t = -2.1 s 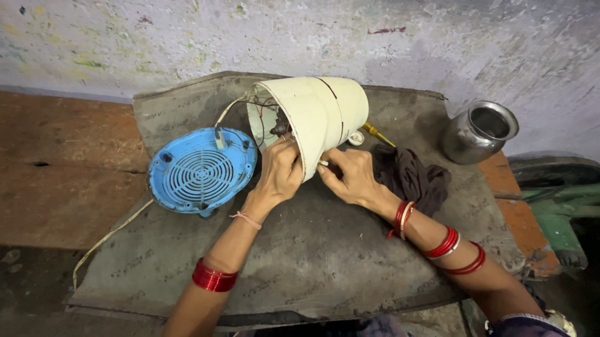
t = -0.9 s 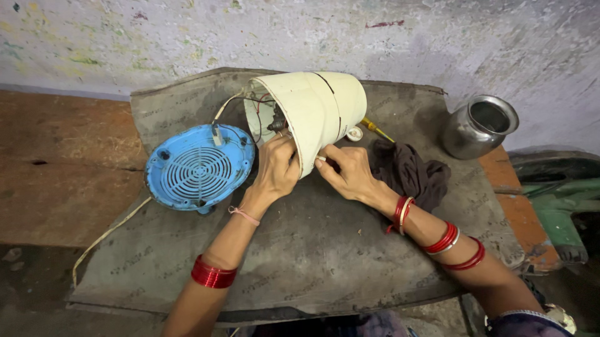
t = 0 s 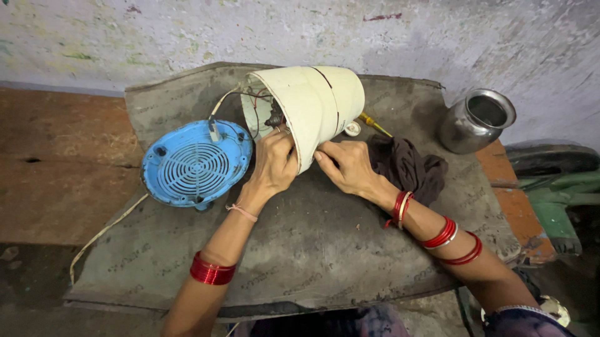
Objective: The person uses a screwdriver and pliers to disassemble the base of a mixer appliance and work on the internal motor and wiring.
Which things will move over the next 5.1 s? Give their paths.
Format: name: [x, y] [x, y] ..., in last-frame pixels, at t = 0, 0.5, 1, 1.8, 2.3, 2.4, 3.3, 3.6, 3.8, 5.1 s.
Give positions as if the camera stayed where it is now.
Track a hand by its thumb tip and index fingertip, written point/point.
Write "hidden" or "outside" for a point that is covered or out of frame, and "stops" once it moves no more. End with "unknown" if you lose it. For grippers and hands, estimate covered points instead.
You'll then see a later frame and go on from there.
blue-handled needle-nose pliers: hidden hidden hidden hidden hidden hidden hidden hidden [411, 141] [400, 134]
left hand: [301, 145]/[302, 143] [301, 146]/[302, 144] [301, 145]/[301, 143] [300, 146]/[302, 143] [301, 145]/[302, 142] [300, 146]/[301, 143] [301, 146]/[302, 143] [301, 146]/[301, 143] [302, 145]/[301, 143] [285, 114]/[295, 114]
right hand: [317, 155]/[319, 151] [316, 157]/[318, 152] [316, 157]/[318, 152] [317, 156]/[321, 152] [318, 157]/[321, 153] [318, 157]/[320, 153] [318, 157]/[321, 154] [318, 157]/[321, 155] [318, 157]/[320, 154] [416, 145]/[404, 129]

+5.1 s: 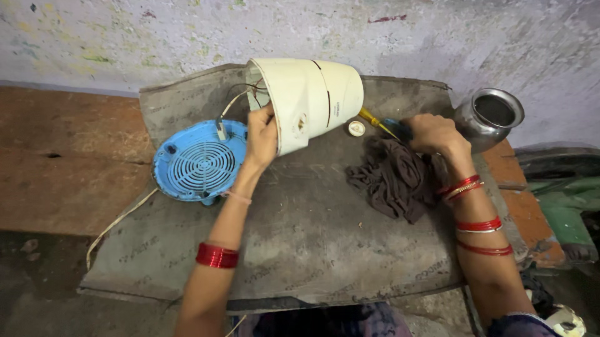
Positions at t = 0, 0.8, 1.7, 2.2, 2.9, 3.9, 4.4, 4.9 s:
blue-handled needle-nose pliers: [399, 131] [400, 107] [361, 105] [341, 110] [339, 115] [349, 160] [346, 167] [359, 133]
left hand: [285, 110]/[295, 111] [277, 99]/[286, 101] [284, 103]/[289, 103] stops
right hand: [416, 142]/[404, 127] [415, 96]/[406, 79] [435, 81]/[395, 60] [421, 109]/[385, 67] [414, 107]/[377, 89] [370, 128]/[366, 130] [371, 184]/[354, 157] [366, 143]/[373, 129]

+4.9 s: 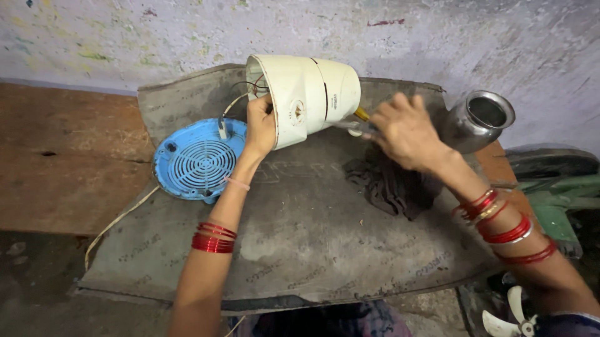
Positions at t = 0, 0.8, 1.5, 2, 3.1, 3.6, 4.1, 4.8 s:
blue-handled needle-nose pliers: [362, 130] [344, 130] [346, 126] [347, 137] [351, 135] [346, 114] [362, 169] [348, 175]
left hand: [288, 103]/[293, 102] [290, 106]/[295, 101] [294, 109]/[298, 105] [293, 111]/[298, 107] [298, 111]/[300, 117] [295, 106]/[301, 109] [301, 109]/[302, 114] [304, 118]/[305, 117]
right hand: [369, 140]/[375, 126] [348, 138]/[363, 146] [349, 138]/[358, 130] [361, 145]/[365, 149] [369, 150]/[357, 132] [388, 120]/[380, 104] [364, 178]/[378, 167] [314, 134]/[316, 126]

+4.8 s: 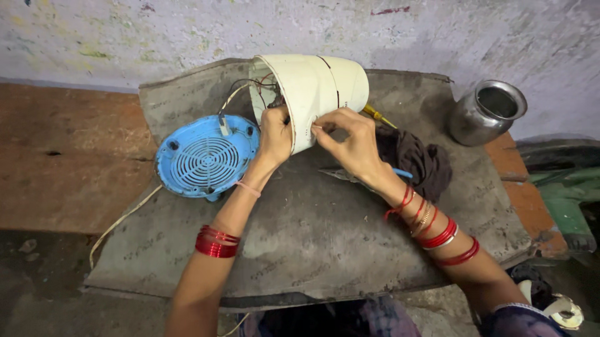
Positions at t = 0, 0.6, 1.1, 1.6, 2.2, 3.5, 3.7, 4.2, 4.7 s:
left hand: [307, 114]/[308, 112] [310, 113]/[308, 116] [306, 115]/[307, 116] [308, 116]/[308, 115] [310, 117]/[310, 116] [311, 117]/[309, 119] stops

